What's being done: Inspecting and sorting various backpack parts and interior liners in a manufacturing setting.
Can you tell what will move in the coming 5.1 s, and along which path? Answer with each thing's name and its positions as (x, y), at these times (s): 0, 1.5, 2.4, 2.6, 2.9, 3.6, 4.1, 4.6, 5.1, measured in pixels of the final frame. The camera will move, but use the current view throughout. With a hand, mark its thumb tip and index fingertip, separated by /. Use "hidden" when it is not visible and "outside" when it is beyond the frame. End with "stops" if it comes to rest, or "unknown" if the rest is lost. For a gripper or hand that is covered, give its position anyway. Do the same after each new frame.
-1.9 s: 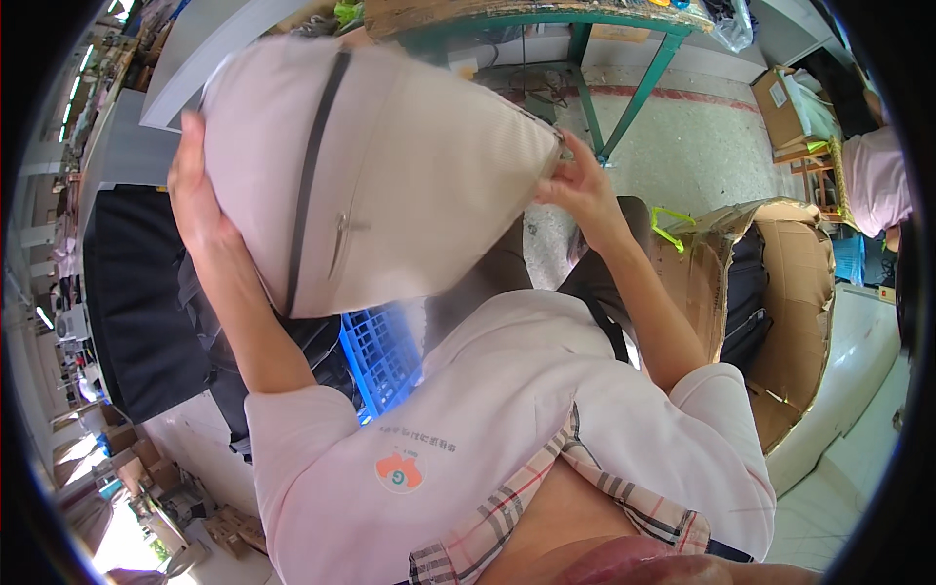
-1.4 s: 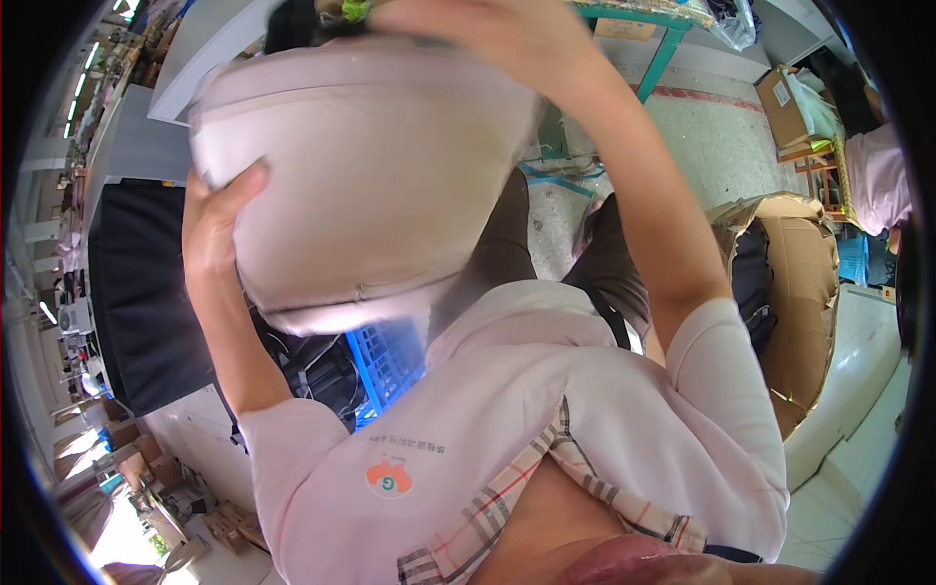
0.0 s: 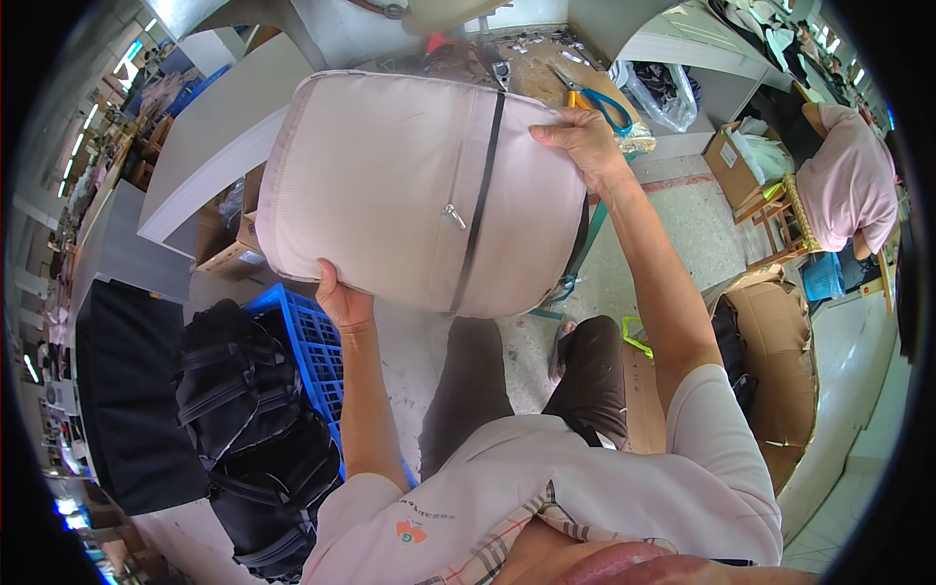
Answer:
black backpack panel with beige lining: (424, 193) (315, 427) (247, 530) stops
black backpack panel with beige lining: (733, 358) (733, 358) (733, 358) (733, 358) (720, 389) (772, 404) (603, 329) (515, 246) (421, 224)
right hand: (534, 132)/(536, 127) (402, 480)/(377, 459) (701, 373)/(708, 363) (742, 432)/(742, 432) (703, 435)/(711, 444) (740, 447)/(751, 433) (618, 456)/(635, 426) (688, 337)/(703, 261) (493, 240)/(488, 227)

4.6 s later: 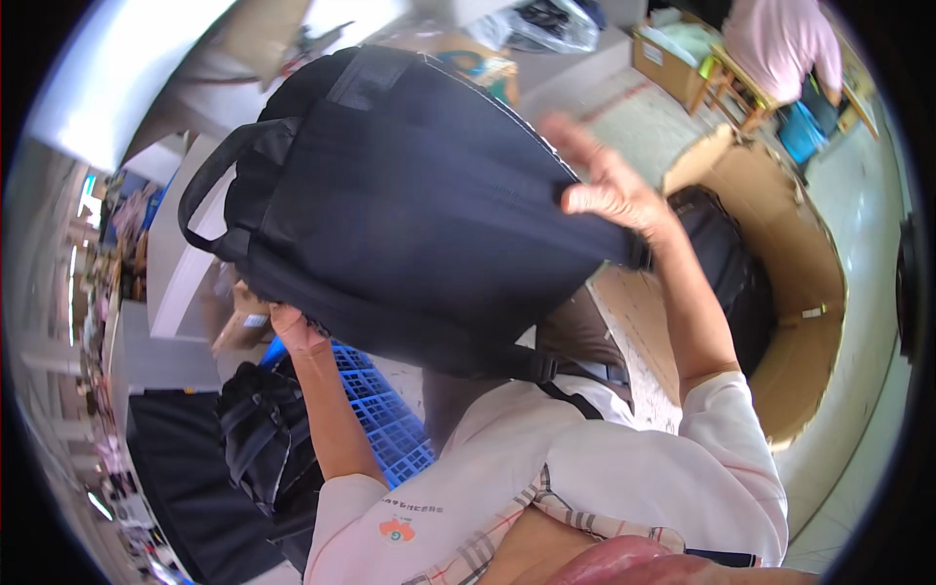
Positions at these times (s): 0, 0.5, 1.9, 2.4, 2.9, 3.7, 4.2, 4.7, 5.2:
black backpack panel with beige lining: (424, 212) (360, 231) (300, 225) (321, 192) (354, 232) (309, 313) (365, 223) (374, 198) (388, 204)
left hand: (299, 294)/(281, 261) (257, 231)/(253, 221) (267, 166)/(256, 160) (289, 127)/(277, 112) (310, 185)/(296, 177) (196, 342)/(200, 340) (237, 214)/(236, 216) (250, 177)/(246, 181) (268, 179)/(265, 179)
right hand: (554, 207)/(548, 132) (384, 213)/(380, 205) (339, 155)/(341, 158) (357, 133)/(358, 141) (387, 157)/(391, 160) (342, 298)/(324, 289) (431, 141)/(424, 134) (437, 122)/(431, 117) (469, 135)/(461, 128)

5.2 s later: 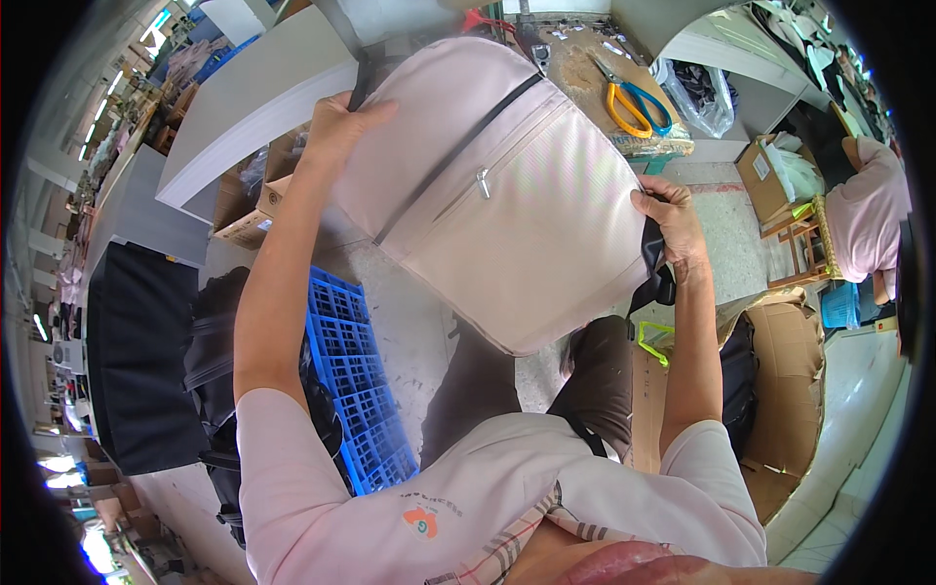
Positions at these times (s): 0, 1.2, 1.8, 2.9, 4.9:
black backpack panel with beige lining: (494, 197) (360, 218) (434, 163) (465, 173) (249, 360)
left hand: (392, 110)/(382, 104) (252, 312)/(259, 267) (323, 217)/(334, 195) (366, 220)/(375, 198) (323, 389)/(332, 395)
right hand: (634, 196)/(629, 183) (551, 242)/(547, 248) (575, 127)/(569, 127) (623, 151)/(616, 152) (720, 451)/(717, 449)

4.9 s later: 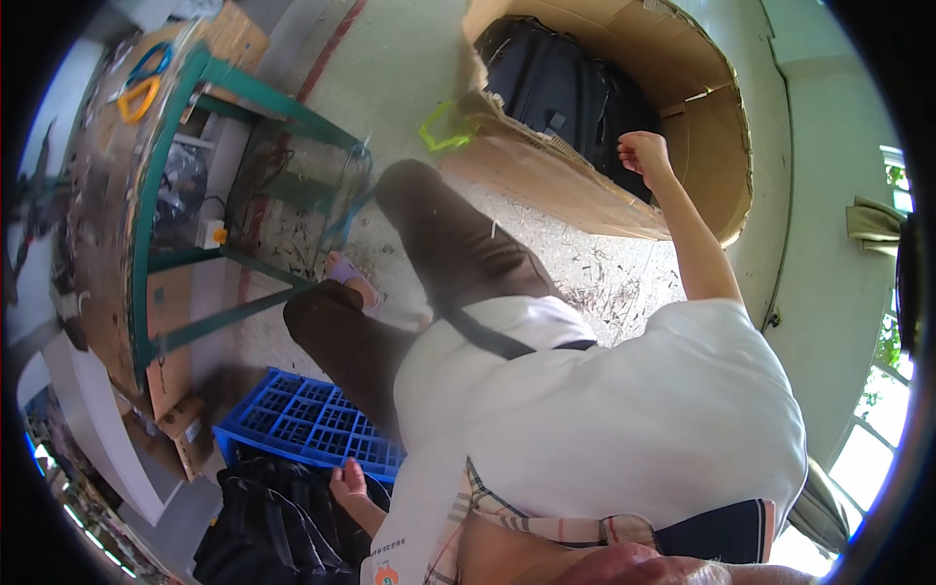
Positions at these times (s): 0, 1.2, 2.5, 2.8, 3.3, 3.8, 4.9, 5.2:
black backpack panel with beige lining: (567, 102) (601, 2) (162, 298) (196, 341) (129, 382) (103, 341) (250, 431) (204, 383)
left hand: (329, 469)/(339, 463) (280, 238)/(247, 202) (94, 375)/(92, 366) (209, 423)/(193, 411) (84, 424)/(67, 402) (33, 365)/(29, 351) (194, 505)/(192, 498) (158, 495)/(152, 481)
right hand: (623, 139)/(619, 141) (712, 160)/(734, 119) (167, 267)/(155, 232) (253, 358)/(235, 315) (100, 313)/(100, 291) (88, 261)/(96, 253) (237, 459)/(202, 455) (166, 389)/(132, 371)

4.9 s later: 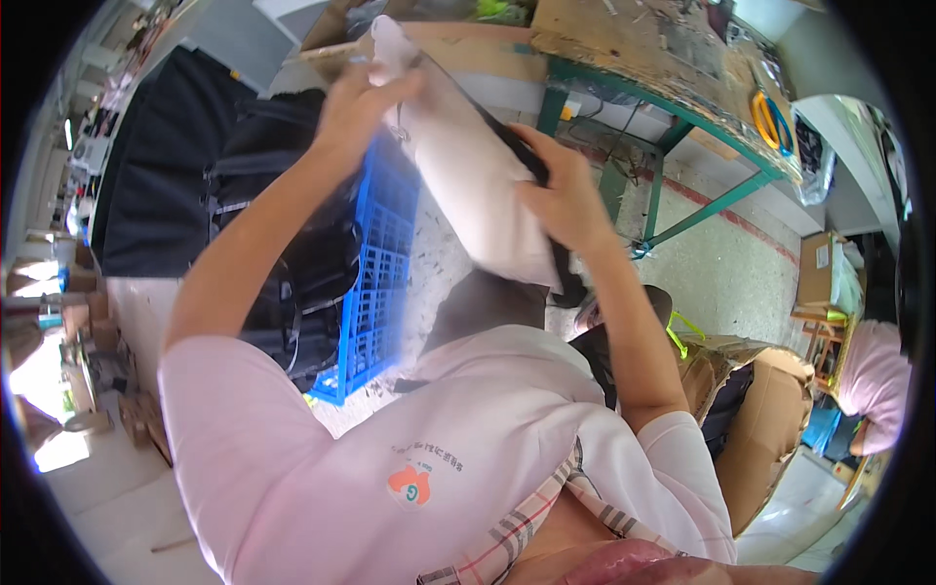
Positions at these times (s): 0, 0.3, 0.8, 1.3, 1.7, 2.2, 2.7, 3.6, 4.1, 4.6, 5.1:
black backpack panel with beige lining: (468, 168) (545, 130) (614, 104) (616, 101) (620, 102) (628, 111) (638, 127) (367, 132) (538, 77) (606, 82) (624, 86)
left hand: (407, 80)/(389, 72) (414, 28)/(415, 22) outside outside outside outside outside (220, 133)/(233, 121) (403, 100)/(414, 77) (503, 98)/(513, 79) (531, 110)/(537, 88)
right hand: (522, 183)/(513, 130) (666, 169)/(658, 115) (720, 125)/(712, 113) (731, 106)/(706, 104) (746, 110)/(722, 109) (751, 122)/(727, 121) (757, 151)/(736, 143) (542, 273)/(546, 213) (682, 154)/(683, 148) (722, 93)/(729, 89) (740, 104)/(741, 99)

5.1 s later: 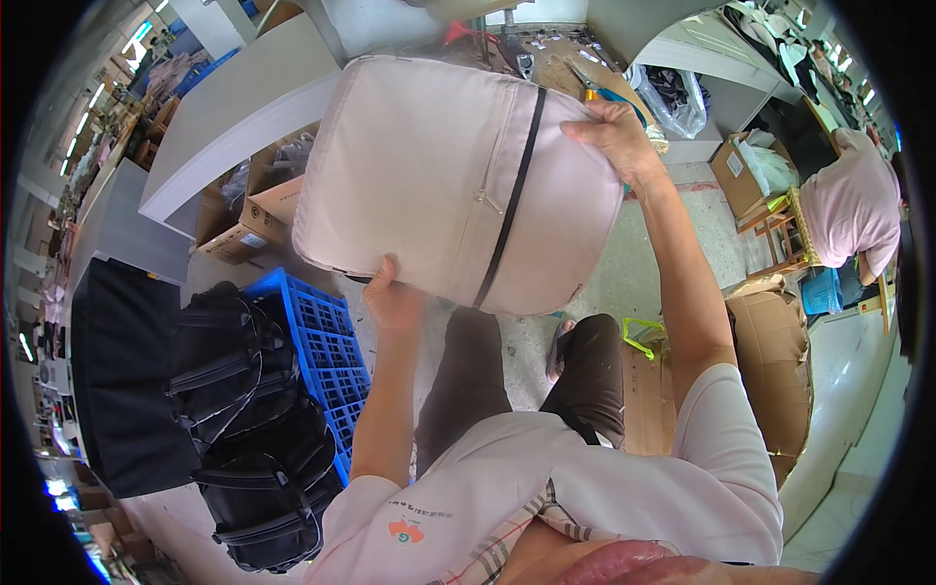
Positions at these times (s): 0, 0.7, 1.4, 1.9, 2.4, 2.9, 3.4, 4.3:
black backpack panel with beige lining: (456, 183) (477, 196) (322, 410) (263, 510) (267, 507) hidden hidden hidden
black backpack panel with beige lining: (717, 390) (717, 390) (717, 390) (717, 390) (717, 390) (717, 390) (703, 387) (773, 367)
left hand: (386, 261)/(385, 233) (420, 271)/(419, 242) (289, 439)/(271, 420) (278, 550)/(271, 548) (258, 509)/(240, 520) (376, 388)/(364, 377) (353, 436)/(340, 425) (636, 309)/(647, 268)
right hand: (566, 129)/(566, 121) (598, 154)/(598, 149) (393, 479)/(364, 464) (540, 338)/(536, 319) (740, 380)/(745, 374) (711, 443)/(709, 445) (687, 395)/(704, 413) (741, 526)/(769, 487)

